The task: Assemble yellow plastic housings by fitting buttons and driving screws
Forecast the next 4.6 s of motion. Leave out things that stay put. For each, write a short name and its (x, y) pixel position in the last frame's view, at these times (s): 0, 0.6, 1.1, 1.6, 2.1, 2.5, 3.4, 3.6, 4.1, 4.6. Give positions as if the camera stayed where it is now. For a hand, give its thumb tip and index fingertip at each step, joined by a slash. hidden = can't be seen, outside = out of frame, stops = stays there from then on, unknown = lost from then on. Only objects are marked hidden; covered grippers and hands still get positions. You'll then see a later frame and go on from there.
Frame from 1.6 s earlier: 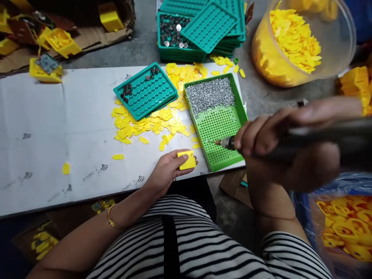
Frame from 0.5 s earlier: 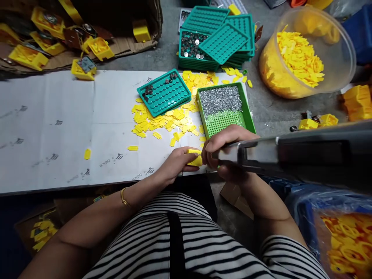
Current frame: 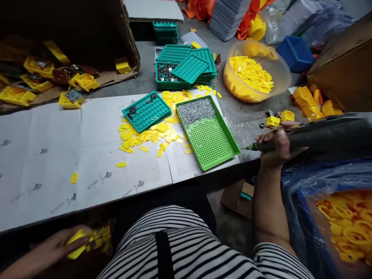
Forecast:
grey electric screwdriver: (320, 136) (306, 130) (304, 134) stops
right hand: (280, 129)/(281, 125) (280, 130)/(288, 124) (226, 133)/(228, 123) (229, 127)/(224, 123) (222, 117)/(217, 114) (191, 120)/(187, 115) (181, 129)/(179, 124) (206, 137)/(202, 137) (213, 134)/(202, 136) (236, 135)/(243, 122)

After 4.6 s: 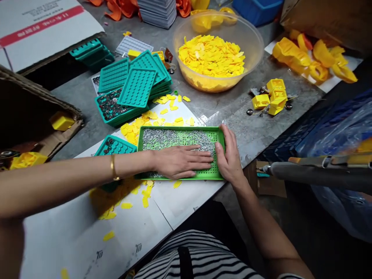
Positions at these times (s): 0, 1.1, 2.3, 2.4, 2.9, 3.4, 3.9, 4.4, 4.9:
left hand: (194, 174)/(210, 167) (207, 165)/(216, 146) (198, 167)/(214, 159) (190, 175)/(209, 176) (195, 174)/(214, 173) (201, 167)/(217, 160) (200, 165)/(215, 154) (191, 175)/(210, 174) (191, 170)/(208, 158)

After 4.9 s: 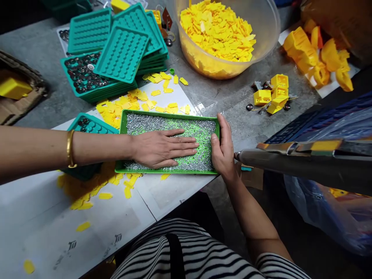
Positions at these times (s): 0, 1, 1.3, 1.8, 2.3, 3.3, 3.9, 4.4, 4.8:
left hand: (183, 163)/(201, 152) (190, 167)/(207, 169) (179, 165)/(199, 162) (180, 165)/(200, 162) (193, 159)/(207, 144) (183, 158)/(201, 145) (198, 155)/(211, 139) (201, 152)/(212, 133) (194, 160)/(208, 144)

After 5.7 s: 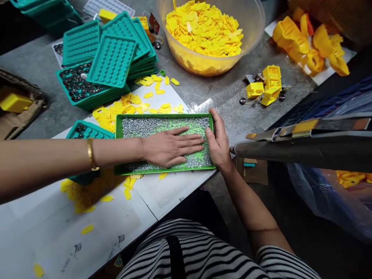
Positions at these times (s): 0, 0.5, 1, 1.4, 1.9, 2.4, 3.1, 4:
green perforated screw tray: (165, 143) (165, 144) (164, 144) (164, 145) (165, 144) (172, 139) (160, 134) (157, 136)
left hand: (185, 160)/(202, 148) (180, 165)/(200, 160) (182, 156)/(201, 151) (187, 163)/(205, 152) (169, 165)/(189, 155) (130, 162)/(144, 150) (119, 118)/(128, 99) (131, 129)/(138, 107)
right hand: (208, 128)/(210, 107) (207, 128)/(210, 106) (209, 128)/(209, 107) (209, 128)/(209, 107) (209, 128)/(210, 108) (211, 131)/(209, 103) (202, 113)/(185, 50) (199, 109)/(189, 57)

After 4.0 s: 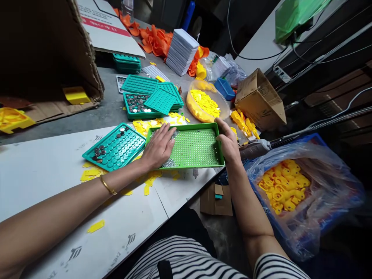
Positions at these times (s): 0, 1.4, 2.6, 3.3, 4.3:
green perforated screw tray: (186, 146) (179, 150) (178, 152) (181, 150) (182, 149)
left hand: (173, 139)/(176, 128) (195, 153)/(204, 143) (162, 172)/(176, 165) (167, 160)/(174, 163) (171, 166)/(178, 157)
right hand: (216, 137)/(213, 118) (214, 144)/(213, 123) (208, 143)/(213, 127) (212, 152)/(218, 139) unknown

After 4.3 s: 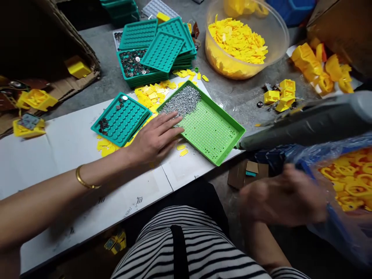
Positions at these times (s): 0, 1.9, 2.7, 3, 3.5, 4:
grey electric screwdriver: (311, 124) (226, 110) (300, 144) (307, 181) (199, 112) (231, 94)
left hand: (176, 141)/(186, 132) (173, 167)/(178, 160) (193, 126)/(195, 130) (179, 111)/(184, 109) (155, 155)/(157, 152) (170, 152)/(172, 143)

